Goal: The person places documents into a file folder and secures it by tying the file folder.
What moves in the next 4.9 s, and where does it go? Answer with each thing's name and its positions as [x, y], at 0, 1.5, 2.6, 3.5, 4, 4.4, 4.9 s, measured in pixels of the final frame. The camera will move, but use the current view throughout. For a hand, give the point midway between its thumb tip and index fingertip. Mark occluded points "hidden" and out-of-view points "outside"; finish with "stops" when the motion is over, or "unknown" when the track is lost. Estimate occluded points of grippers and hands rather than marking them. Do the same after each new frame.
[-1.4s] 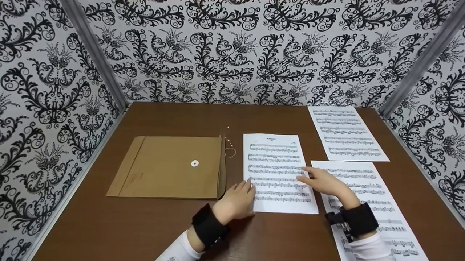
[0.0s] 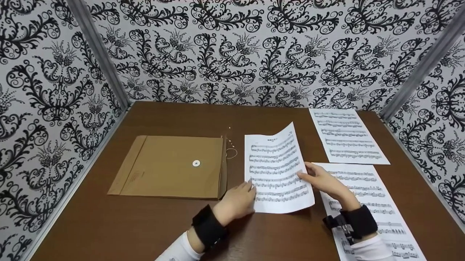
sheet music page with title: [279, 172] [286, 153] [280, 150] [273, 153] [275, 166] [273, 170] [271, 174]
left hand: [254, 199] [248, 197] [251, 159] [238, 153] [236, 160] [233, 163] [231, 165]
right hand: [297, 172] [310, 158] [300, 160] [303, 156] [314, 154] stops

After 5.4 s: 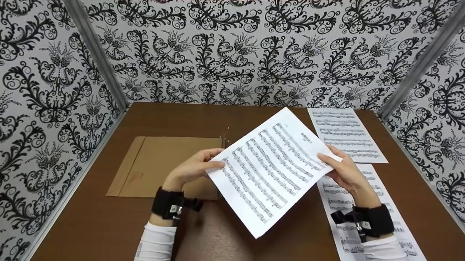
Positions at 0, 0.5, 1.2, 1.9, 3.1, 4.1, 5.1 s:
sheet music page with title: [271, 167] [271, 158] [270, 152] [263, 153] [266, 172] [268, 166] [261, 162]
left hand: [230, 162] [229, 148] [237, 153] [226, 150] [232, 160] [223, 160] [215, 163]
right hand: [318, 152] [322, 149] [320, 148] [313, 155] [299, 168] [298, 166] [288, 155]

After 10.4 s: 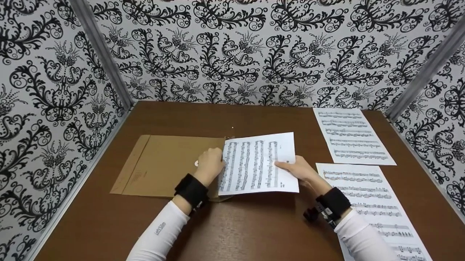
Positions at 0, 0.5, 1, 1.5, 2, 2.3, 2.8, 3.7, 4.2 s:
sheet music page with title: [249, 165] [239, 167] [232, 167] [227, 167] [224, 166] stops
right hand: [277, 163] [268, 163] [259, 163] [252, 162] [246, 161] [243, 160] [238, 161] [232, 159] [239, 158]

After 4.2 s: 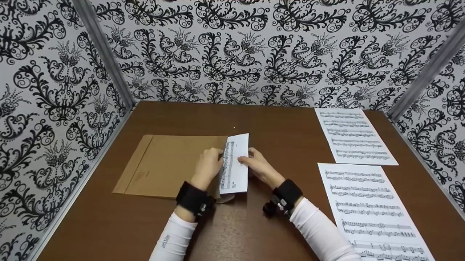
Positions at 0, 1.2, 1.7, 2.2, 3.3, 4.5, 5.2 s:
right hand: [241, 158] [234, 163] [238, 165] [232, 165] [226, 163] [221, 165] [219, 165]

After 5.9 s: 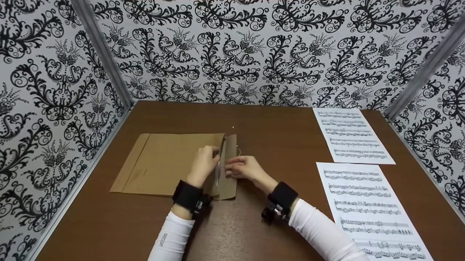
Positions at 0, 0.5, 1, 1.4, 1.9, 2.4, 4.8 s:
left hand: [220, 154] [221, 159] [224, 164] [225, 166] [234, 166] [248, 177] [256, 209]
right hand: [230, 166] [235, 167] [247, 164] [265, 163] [295, 165] [325, 170] [390, 189]

